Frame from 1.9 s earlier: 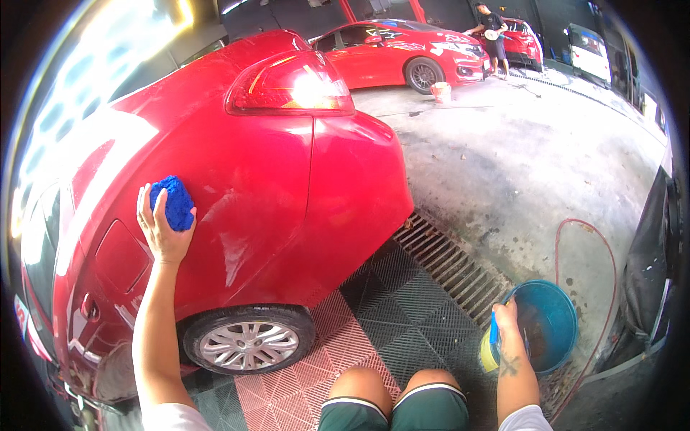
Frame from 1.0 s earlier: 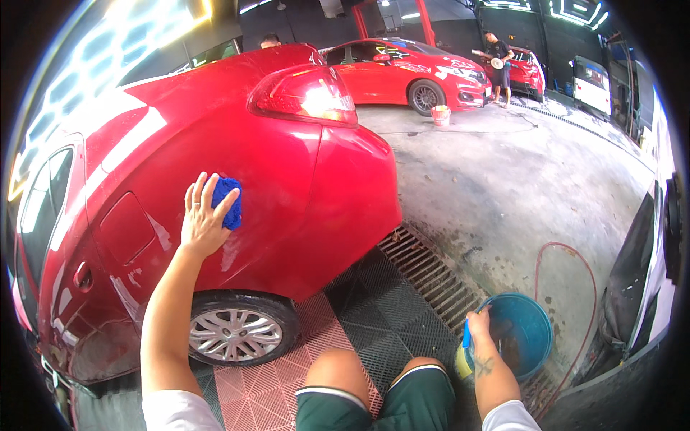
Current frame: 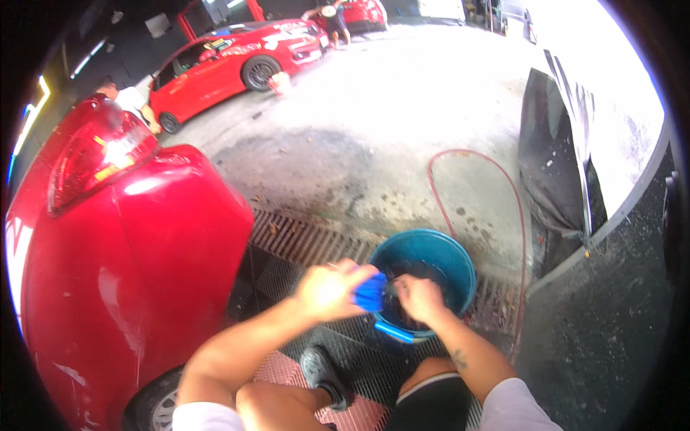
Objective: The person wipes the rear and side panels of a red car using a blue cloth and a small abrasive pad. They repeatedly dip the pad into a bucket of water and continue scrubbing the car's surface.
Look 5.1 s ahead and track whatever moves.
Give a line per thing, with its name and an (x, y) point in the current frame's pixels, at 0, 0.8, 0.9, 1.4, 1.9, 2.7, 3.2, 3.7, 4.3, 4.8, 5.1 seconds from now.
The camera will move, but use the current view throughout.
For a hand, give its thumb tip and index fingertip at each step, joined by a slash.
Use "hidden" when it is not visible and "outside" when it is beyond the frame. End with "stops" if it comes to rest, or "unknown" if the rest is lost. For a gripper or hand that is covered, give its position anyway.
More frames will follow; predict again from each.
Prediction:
blue microfiber cloth: (370, 292) hidden hidden hidden hidden hidden hidden hidden hidden (360, 336) (366, 330)
small gray abrasive pad: hidden (407, 296) (407, 298) (393, 316) hidden hidden (389, 304) (396, 311) (404, 318) hidden hidden
left hand: (367, 307)/(372, 277) (396, 312)/(393, 306) (393, 320)/(388, 314) (397, 329)/(380, 325) (405, 349)/(395, 345) (397, 339)/(388, 336) (404, 342)/(392, 337) (401, 355)/(386, 351) (402, 353)/(389, 343) (391, 345)/(388, 334) (396, 349)/(390, 342)
right hand: (395, 290)/(396, 280) (415, 308)/(414, 299) (413, 311)/(412, 303) (392, 289)/(380, 270) (398, 294)/(389, 276) (393, 284)/(391, 281) (394, 286)/(397, 289) (401, 296)/(397, 291) (410, 308)/(405, 303) (403, 299)/(402, 295) (413, 303)/(412, 299)

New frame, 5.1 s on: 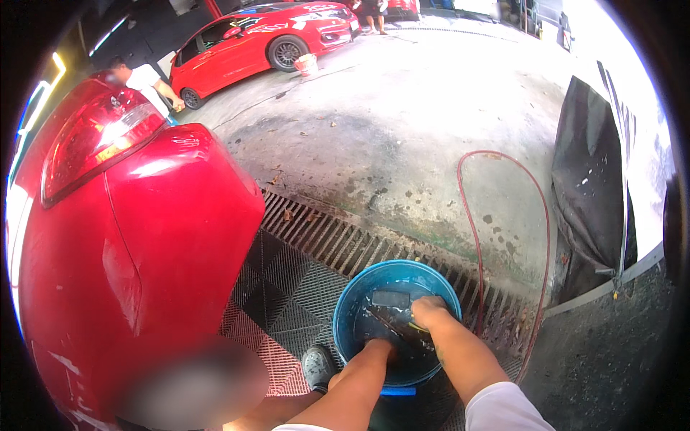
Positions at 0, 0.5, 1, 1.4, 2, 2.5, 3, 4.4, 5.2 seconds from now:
blue microfiber cloth: (370, 340) (385, 331) (121, 213) (30, 225) stops
small gray abrasive pad: hidden hidden hidden hidden (447, 345) (94, 206) (99, 203) (133, 275) (85, 196)
left hand: (399, 359)/(394, 349) (388, 330)/(390, 319) (108, 232)/(110, 207) unknown
right hand: (423, 314)/(422, 310) (423, 309)/(420, 304) (421, 304)/(427, 296) (417, 299)/(420, 293) (433, 349)/(452, 307) (103, 232)/(101, 199) (112, 241)/(108, 206) (140, 287)/(125, 255) (85, 217)/(85, 180)

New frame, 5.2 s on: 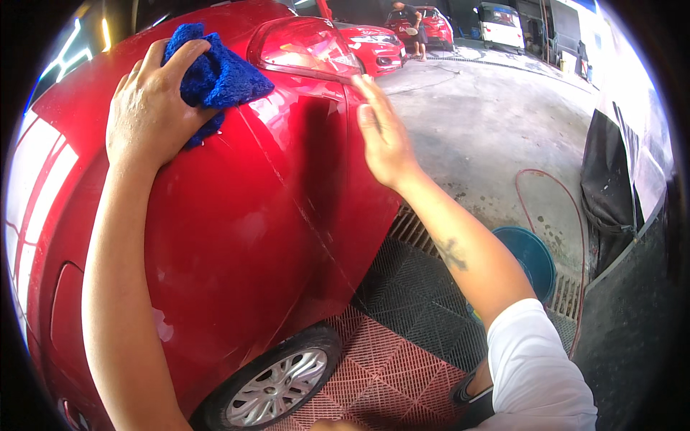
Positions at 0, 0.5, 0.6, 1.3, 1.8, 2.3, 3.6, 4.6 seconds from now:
small gray abrasive pad: (358, 88) (322, 169) (318, 93) (316, 205) (318, 146) (327, 91) (320, 236) (330, 212)
right hand: (354, 105)/(353, 77) (313, 207)/(319, 164) (313, 136)/(322, 103) (305, 235)/(308, 188) (309, 192)/(318, 146) (320, 131)/(327, 95) (310, 263)/(329, 226) (328, 241)/(338, 190)

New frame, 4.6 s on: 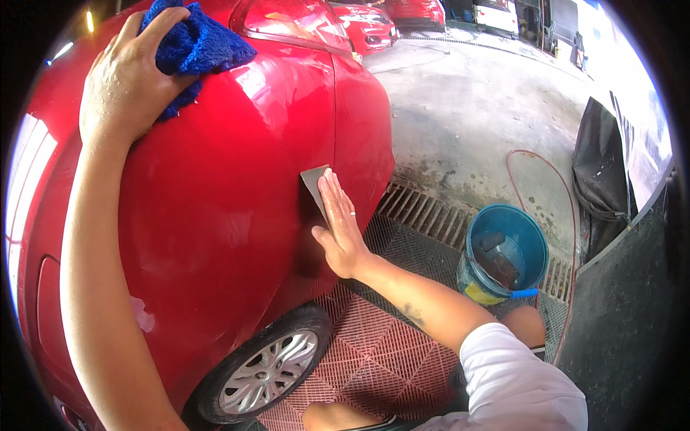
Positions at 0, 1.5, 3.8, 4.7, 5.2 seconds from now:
small gray abrasive pad: (316, 186) (295, 118) (327, 79) (303, 229) (311, 217)
left hand: (176, 64)/(181, 8) (177, 67)/(175, 11) (184, 61)/(180, 6) (198, 65)/(178, 16) (202, 63)/(179, 16)
right hand: (315, 217)/(324, 162) (293, 155)/(310, 111) (319, 135)/(332, 83) (285, 263)/(309, 218) (296, 248)/(321, 204)

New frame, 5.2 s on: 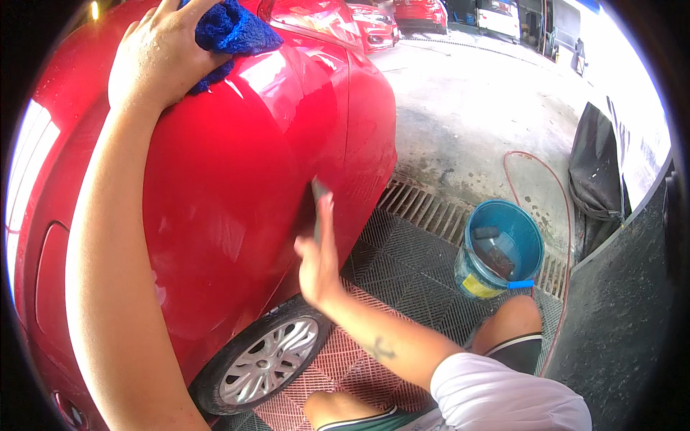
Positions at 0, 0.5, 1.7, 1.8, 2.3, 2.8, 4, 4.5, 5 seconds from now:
small gray abrasive pad: (319, 201) (338, 128) (325, 51) (338, 53) hidden hidden (313, 121) (358, 90) (328, 83)
left hand: (234, 45)/outside (230, 49)/outside (210, 43)/outside (208, 46)/outside (214, 45)/outside (215, 44)/outside (220, 42)/outside (214, 45)/outside (196, 46)/outside
right hand: (304, 230)/(329, 190) (320, 182)/(340, 135) (322, 84)/(343, 55) (329, 66)/(344, 36) (308, 186)/(317, 142) (308, 122)/(320, 82) (308, 160)/(317, 115) (350, 110)/(363, 82) (319, 128)/(334, 87)

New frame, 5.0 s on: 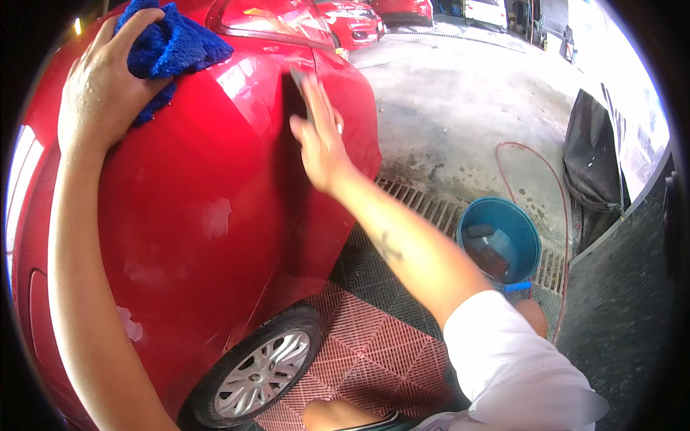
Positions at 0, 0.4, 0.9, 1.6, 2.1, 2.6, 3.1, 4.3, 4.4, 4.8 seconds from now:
blue microfiber cloth: (176, 48) (178, 48) (174, 49) (129, 90) (132, 89) (125, 96) (122, 111) (118, 118) stops
small gray abrasive pad: (300, 88) (312, 60) hidden hidden hidden hidden hidden hidden hidden hidden
left hand: (153, 68)/(151, 12) (161, 69)/(158, 13) (141, 68)/(160, 13) (80, 114)/(96, 67) (90, 108)/(99, 64) (124, 115)/(105, 67) (114, 151)/(97, 88) (105, 160)/(89, 106) stops
right hand: (293, 138)/(307, 91) (322, 86)/(320, 60) (480, 261)/(482, 259) (482, 258)/(485, 266) (485, 254)/(489, 264) (483, 259)/(486, 267) (479, 267)/(478, 261) stops

